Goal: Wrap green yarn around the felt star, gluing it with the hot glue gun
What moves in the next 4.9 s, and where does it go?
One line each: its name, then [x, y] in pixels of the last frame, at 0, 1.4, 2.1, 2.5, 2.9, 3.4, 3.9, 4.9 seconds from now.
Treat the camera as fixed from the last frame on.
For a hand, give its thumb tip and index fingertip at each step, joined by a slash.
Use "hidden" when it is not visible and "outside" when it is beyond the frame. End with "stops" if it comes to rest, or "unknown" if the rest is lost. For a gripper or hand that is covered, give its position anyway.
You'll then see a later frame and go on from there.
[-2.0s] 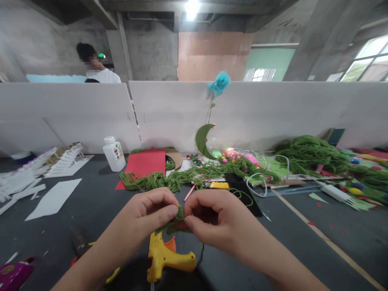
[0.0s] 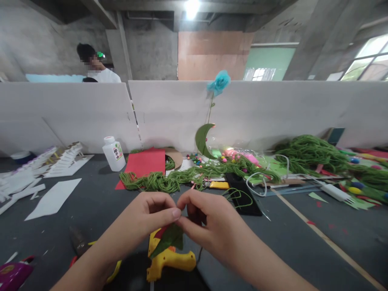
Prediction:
red felt star wrapped in green yarn: [171, 237] [181, 260] [181, 256] [175, 255] [172, 234] [177, 226] [177, 219] [181, 227]
strand of green yarn: [200, 254] [202, 247] [212, 242] [204, 240] [205, 240] [205, 241] [203, 251] [207, 239]
left hand: [181, 211]/[175, 224] [179, 220]/[177, 234] [178, 226]/[175, 242] [176, 217]/[174, 227] [180, 208]/[180, 215] [179, 208]/[179, 214] [174, 204]/[175, 208] [179, 204]/[176, 204]
right hand: [180, 218]/[181, 217] [193, 233]/[191, 236] [184, 232]/[190, 232] [180, 229]/[176, 209] [184, 219]/[186, 221] [181, 211]/[179, 214] [186, 215]/[188, 220] [185, 210]/[186, 217]

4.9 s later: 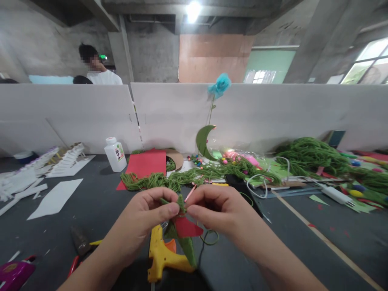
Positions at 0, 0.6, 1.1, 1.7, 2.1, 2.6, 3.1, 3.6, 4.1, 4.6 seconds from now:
red felt star wrapped in green yarn: [182, 226] [175, 231] [178, 231] [177, 222] [181, 233] [182, 247] [178, 253] [179, 213] [175, 216] [175, 237]
strand of green yarn: [209, 238] [209, 239] [205, 242] [205, 239] [207, 242] [217, 244] [212, 246] [208, 239] [207, 241] [209, 246]
left hand: [180, 204]/[178, 204] [184, 207]/[183, 201] [187, 212]/[181, 216] [180, 202]/[177, 208] [186, 214]/[182, 220] [187, 224]/[184, 227] [184, 223]/[181, 225] [179, 197]/[184, 204] [178, 198]/[177, 203] [185, 214]/[187, 218]
right hand: [186, 210]/[187, 217] [182, 215]/[188, 213] [189, 216]/[190, 217] [192, 209]/[188, 217] [199, 214]/[197, 225] [191, 232]/[195, 234] [184, 230]/[185, 216] [188, 207]/[192, 210] [187, 208]/[189, 212] [182, 220]/[182, 212]

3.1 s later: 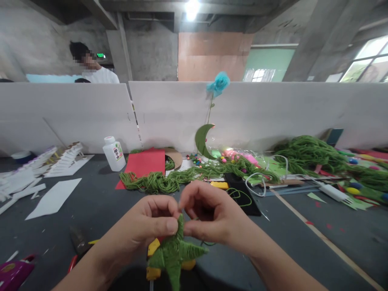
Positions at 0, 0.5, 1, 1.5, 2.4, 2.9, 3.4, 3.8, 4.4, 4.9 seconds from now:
red felt star wrapped in green yarn: [175, 251] [176, 212] [172, 214] [172, 236] [178, 222] [188, 242] [178, 253] [189, 232] [180, 215] [183, 223]
strand of green yarn: [209, 244] [205, 237] [204, 239] [206, 244] [208, 246] [218, 249] [214, 261] [208, 259] [235, 196] [211, 253]
left hand: [181, 221]/[178, 223] [176, 195]/[182, 203] [175, 197]/[174, 202] [182, 212]/[184, 216] [180, 203]/[179, 211] [189, 222]/[186, 227] [185, 224]/[185, 226] [186, 208]/[180, 212] [182, 201]/[182, 211] [178, 205]/[180, 209]
right hand: [181, 228]/[182, 214] [185, 205]/[189, 208] [184, 206]/[186, 210] [179, 218]/[180, 210] [193, 205]/[190, 213] [197, 228]/[199, 230] [182, 231]/[181, 217] [184, 215]/[191, 214] [190, 204]/[188, 211] [189, 207]/[186, 214]

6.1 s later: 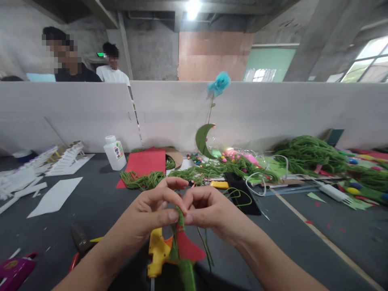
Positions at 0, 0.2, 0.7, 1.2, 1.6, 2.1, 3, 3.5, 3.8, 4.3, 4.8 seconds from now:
red felt star wrapped in green yarn: [183, 247] [168, 236] [173, 215] [176, 216] [183, 236] [177, 233] [178, 236] [176, 214] [176, 213] [182, 237] [171, 211]
strand of green yarn: [207, 247] [206, 245] [207, 243] [205, 239] [215, 246] [209, 247] [208, 244] [204, 241] [205, 243] [207, 242] [201, 239]
left hand: [180, 211]/[182, 214] [178, 201]/[177, 196] [178, 196]/[178, 202] [179, 196]/[178, 199] [187, 211]/[185, 215] [180, 206]/[179, 211] [179, 209]/[178, 210] [175, 191]/[178, 203] [179, 199]/[178, 201] [182, 207]/[181, 211] [174, 187]/[179, 195]
right hand: [180, 219]/[183, 216] [178, 211]/[184, 209] [184, 203]/[183, 207] [190, 200]/[187, 208] [196, 218]/[197, 221] [184, 215]/[189, 218] [181, 216]/[191, 217] [184, 207]/[190, 214] [185, 205]/[185, 212] [186, 213]/[193, 216] [183, 202]/[193, 204]

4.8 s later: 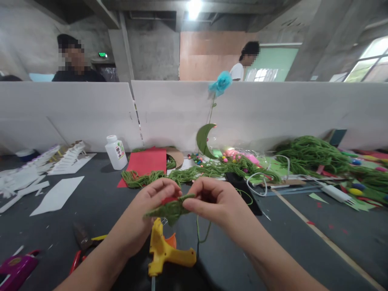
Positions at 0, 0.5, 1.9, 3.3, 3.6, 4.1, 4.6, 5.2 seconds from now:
red felt star wrapped in green yarn: [172, 209] [167, 198] [172, 207] [172, 205] [167, 198] [164, 191] [172, 201] [172, 204]
strand of green yarn: [202, 238] [197, 233] [193, 235] [201, 234] [191, 236] [192, 225] [193, 226] [199, 226]
left hand: [175, 186]/[180, 194] [178, 194]/[179, 195] [178, 210]/[172, 217] [177, 207]/[176, 209] [172, 194]/[171, 197] [170, 186]/[168, 186] [177, 199]/[176, 199] [173, 207]/[171, 213]
right hand: [184, 201]/[194, 203] [181, 197]/[186, 199] [185, 207]/[186, 212] [181, 201]/[182, 208] [179, 197]/[174, 199] [181, 199]/[178, 204] [182, 204]/[183, 210] [181, 200]/[182, 206]

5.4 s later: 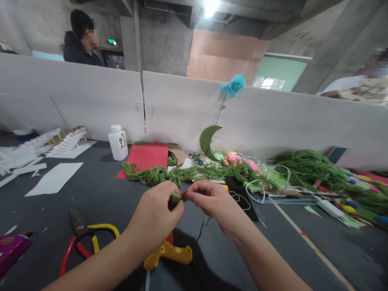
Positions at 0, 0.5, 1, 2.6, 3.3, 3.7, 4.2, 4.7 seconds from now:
red felt star wrapped in green yarn: [177, 199] [175, 198] [177, 190] [185, 233] [186, 209] [190, 223] [187, 212] [180, 194]
strand of green yarn: [205, 222] [204, 244] [204, 236] [206, 242] [213, 238] [214, 241] [213, 235] [225, 213]
left hand: [177, 200]/[176, 206] [181, 192]/[175, 197] [181, 185]/[178, 186] [188, 233]/[186, 232] [193, 209]/[194, 210] [193, 226]/[195, 224] [194, 217]/[193, 218] [194, 193]/[188, 195]
right hand: [187, 194]/[187, 201] [193, 204]/[185, 206] [194, 199]/[191, 204] [197, 213]/[194, 221] [199, 202]/[199, 209] [200, 216]/[203, 221] [195, 205]/[200, 211] [219, 174]/[217, 186]

